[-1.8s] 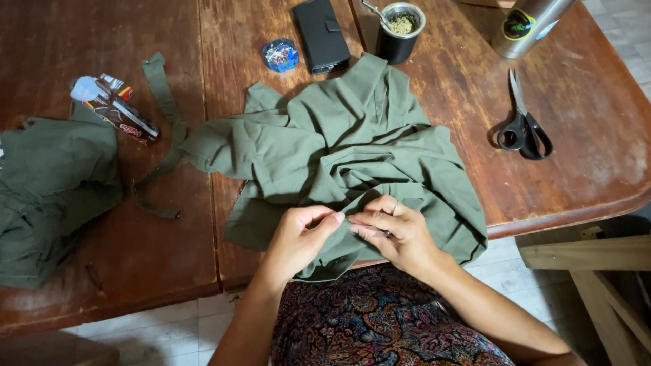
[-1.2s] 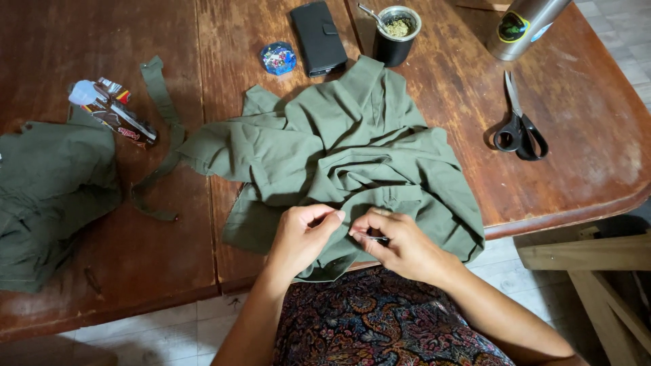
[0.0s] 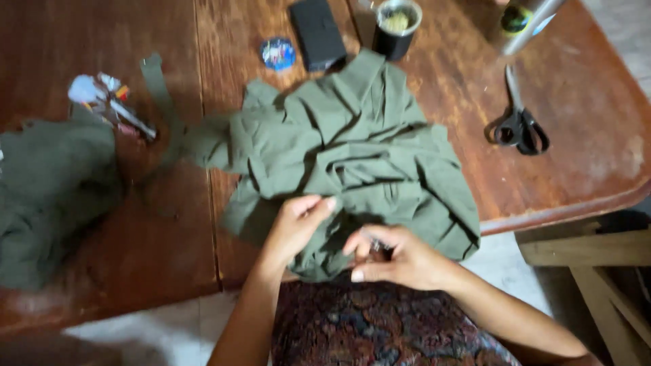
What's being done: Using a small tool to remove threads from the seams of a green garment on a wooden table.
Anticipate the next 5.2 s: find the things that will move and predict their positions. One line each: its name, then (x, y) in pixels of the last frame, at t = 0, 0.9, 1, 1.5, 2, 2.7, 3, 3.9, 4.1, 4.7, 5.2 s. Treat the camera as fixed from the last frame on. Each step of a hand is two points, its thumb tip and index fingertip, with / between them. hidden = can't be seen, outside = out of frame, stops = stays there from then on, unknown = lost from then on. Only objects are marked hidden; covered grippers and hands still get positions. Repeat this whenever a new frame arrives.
small thread snips: (376, 245) (480, 143) (474, 146) (448, 134) (434, 153) (422, 194) (420, 193) (412, 182) (409, 170) (395, 170) (405, 180)
left hand: (332, 203)/(321, 219) (242, 204)/(241, 188) (250, 216)/(242, 188) (310, 246)/(274, 263) (384, 203)/(376, 175) (389, 186)/(395, 168) (395, 187)/(396, 170) (367, 177)/(370, 181) (382, 163)/(373, 177) (367, 200)/(364, 189) (376, 198)/(374, 190)
right hand: (352, 277)/(345, 256) (442, 139)/(441, 123) (435, 154)/(439, 114) (427, 141)/(428, 150) (405, 161)/(410, 146) (397, 194)/(401, 189) (401, 189)/(400, 189) (394, 186)/(386, 191) (393, 179)/(389, 184) (381, 179)/(380, 191) (388, 180)/(390, 190)

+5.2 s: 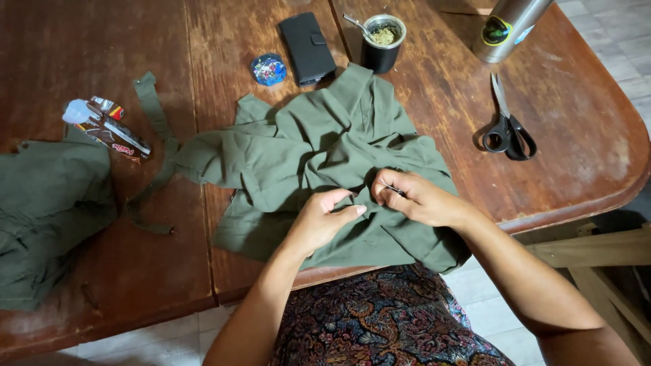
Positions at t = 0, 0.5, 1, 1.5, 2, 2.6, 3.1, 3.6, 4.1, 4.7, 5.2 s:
small thread snips: (395, 190) (397, 194) (386, 199) (371, 193) (372, 187) (386, 200) (408, 169) (414, 179) (385, 217) stops
left hand: (368, 208)/(366, 200) (353, 209)/(345, 218) (352, 205)/(347, 218) (353, 199)/(358, 207) (326, 204)/(321, 217) (315, 239)/(314, 235) (333, 235)/(303, 252) (372, 216)/(358, 199) (366, 206)/(369, 206) stops
right hand: (378, 191)/(381, 200) (382, 200)/(387, 207) (375, 205)/(380, 204) (362, 207)/(355, 211) (372, 197)/(368, 202) (366, 220)/(367, 213) (386, 193)/(398, 177) (417, 185)/(412, 190) (379, 223)/(387, 238) stops

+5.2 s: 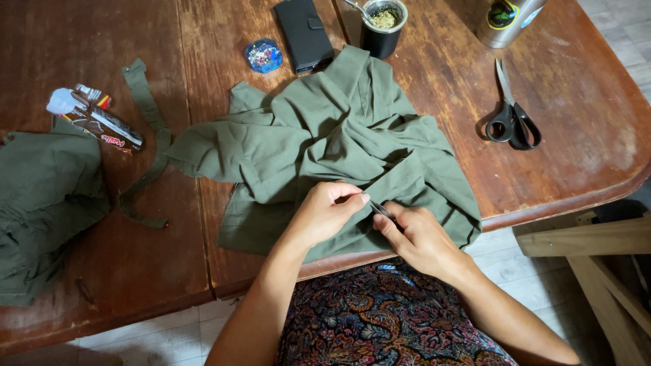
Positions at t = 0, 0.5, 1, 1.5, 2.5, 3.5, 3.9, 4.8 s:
small thread snips: (382, 211) (383, 229) (384, 248) (372, 233) (342, 286) (366, 231) (350, 219) (360, 171)
left hand: (360, 201)/(366, 203) (359, 199)/(363, 207) (353, 193)/(355, 196) (350, 191)/(348, 205) (334, 199)/(334, 207) (322, 211)/(323, 221) (325, 207)/(321, 216) (300, 260)/(293, 261)
right hand: (378, 218)/(387, 233) (365, 223)/(377, 242) (355, 269)/(373, 252) (347, 227)/(343, 219) (330, 277)/(320, 282) (342, 235)/(344, 236) (335, 223)/(334, 227) (352, 183)/(358, 192)

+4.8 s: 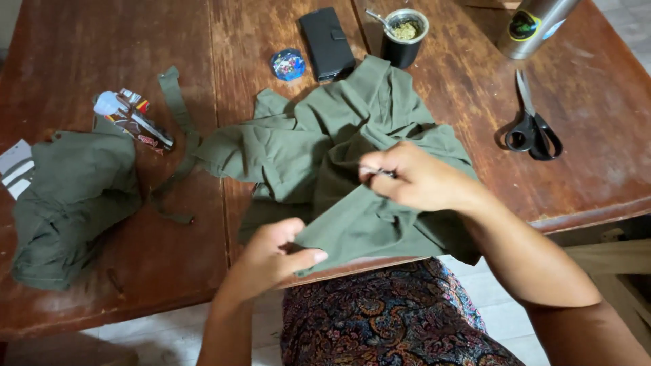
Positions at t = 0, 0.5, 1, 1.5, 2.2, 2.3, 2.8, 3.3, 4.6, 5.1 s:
green sleeveless garment: (358, 165) (366, 168) (366, 160) (377, 157) (373, 158) (372, 159) (363, 161) stops
small thread snips: (380, 172) (415, 175) (434, 165) (458, 186) (446, 191) (445, 191) (412, 191) (467, 192) (431, 143) (445, 155)
left hand: (319, 256)/(312, 257) (316, 238)/(301, 219) (388, 188)/(391, 185) (413, 210)/(419, 209) (414, 214)/(417, 212) (399, 203)/(405, 195) (370, 208)/(370, 206) (331, 225)/(333, 204) (351, 240)/(332, 258) (367, 215)/(359, 204)
right hand: (372, 184)/(378, 192) (402, 182)/(406, 181) (410, 171)/(415, 172) (428, 198)/(426, 185) (420, 194)/(424, 196) (420, 196)/(421, 200) (397, 191)/(389, 204) (453, 196)/(446, 200) (407, 148)/(428, 149) (440, 160)/(435, 148)

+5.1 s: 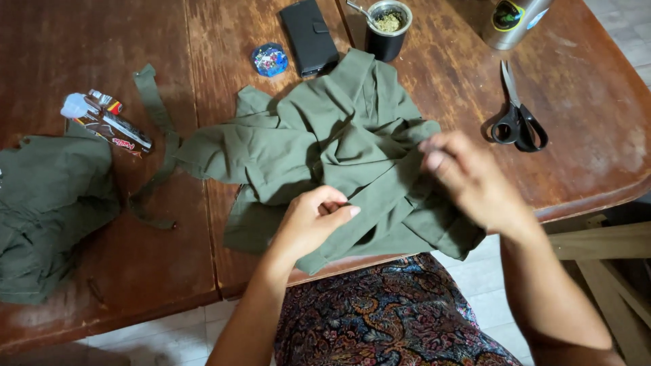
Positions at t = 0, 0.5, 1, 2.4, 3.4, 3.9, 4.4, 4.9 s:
small thread snips: (432, 153) (373, 220) (372, 222) (406, 229) (397, 214) (403, 220) (395, 224) (401, 213)
left hand: (355, 215)/(347, 204) (351, 213)/(351, 216) (351, 214)/(352, 221) (353, 214)/(358, 216) (369, 212)/(372, 211) (362, 216)/(358, 208) (362, 237)/(361, 235) (368, 227)/(365, 231)
right hand: (427, 158)/(422, 146) (372, 230)/(371, 231) (371, 230)/(372, 230) (375, 231)/(390, 227) (377, 217)/(375, 222) (386, 230)/(385, 235) (380, 233)/(374, 243) (383, 218)/(374, 225)

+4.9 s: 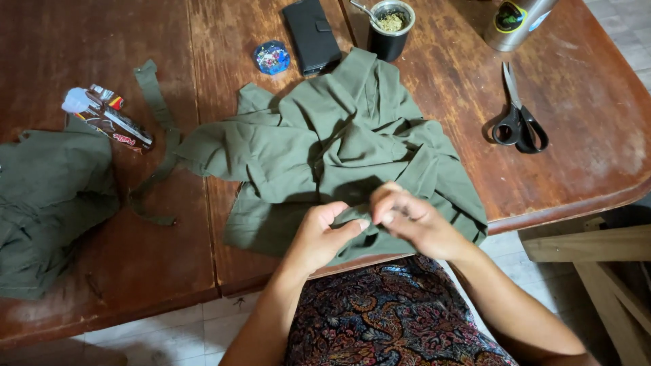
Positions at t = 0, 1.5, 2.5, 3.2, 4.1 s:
small thread snips: (401, 210) (439, 101) (441, 198) (438, 231) (408, 229)
left hand: (368, 225)/(365, 228) (289, 235)/(261, 246) (350, 180)/(397, 230) (358, 199)/(385, 212) (385, 230)/(386, 220)
right hand: (383, 215)/(374, 222) (402, 106)/(420, 130) (408, 201)/(407, 199) (411, 220)/(414, 223) (388, 222)/(389, 211)

